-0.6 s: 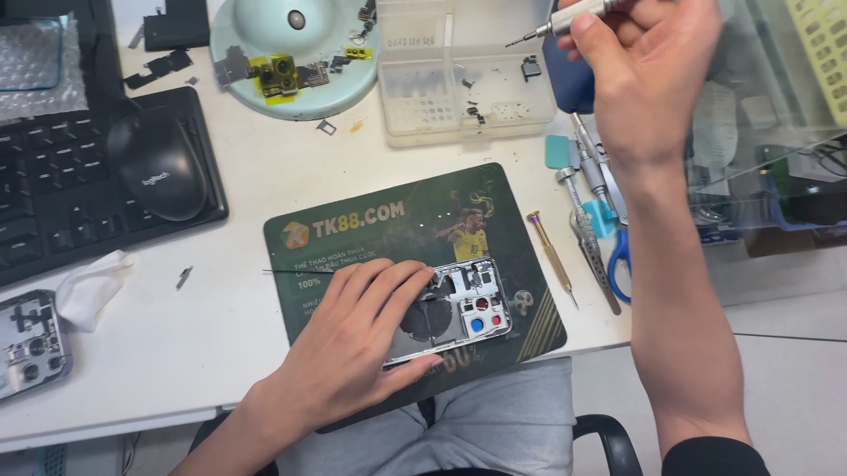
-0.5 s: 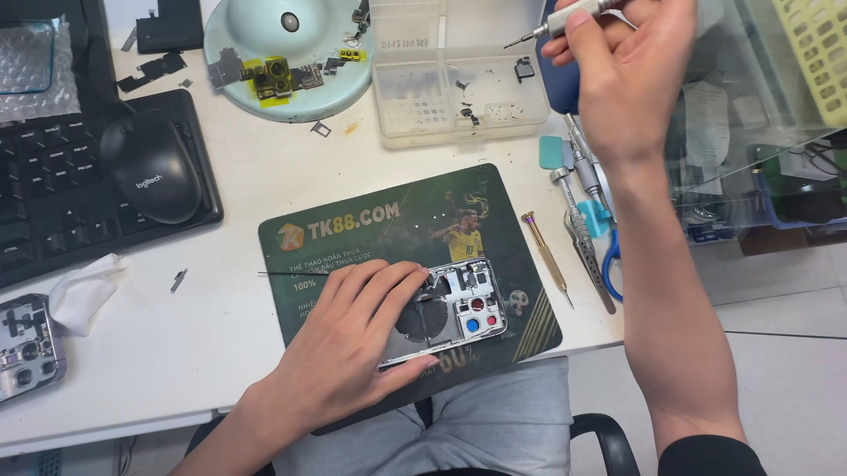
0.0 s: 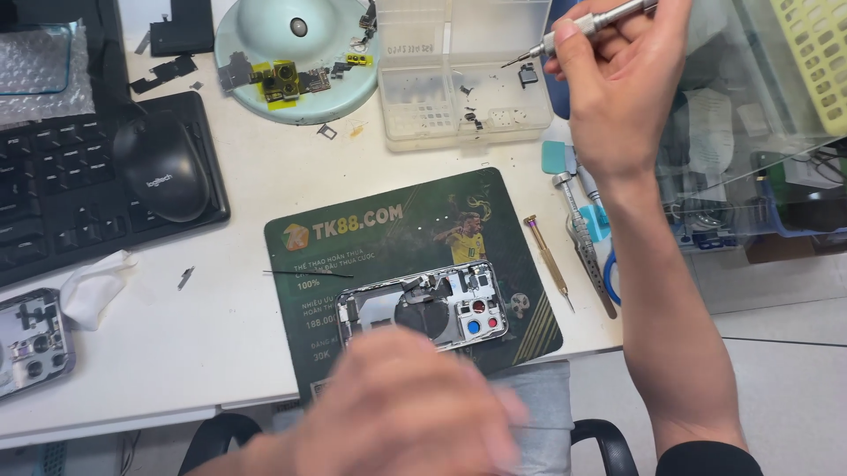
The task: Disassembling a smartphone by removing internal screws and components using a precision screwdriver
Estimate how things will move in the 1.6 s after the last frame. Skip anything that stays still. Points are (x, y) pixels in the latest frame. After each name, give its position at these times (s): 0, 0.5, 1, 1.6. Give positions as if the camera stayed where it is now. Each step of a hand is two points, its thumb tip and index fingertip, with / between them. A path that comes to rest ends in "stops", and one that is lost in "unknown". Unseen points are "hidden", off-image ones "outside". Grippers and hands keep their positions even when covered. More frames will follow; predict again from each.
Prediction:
left hand: (477, 459)/(495, 416) outside (455, 413)/(496, 394) (367, 256)/(375, 253)
right hand: (564, 19)/outside (569, 18)/outside (578, 27)/(618, 4) (568, 40)/outside

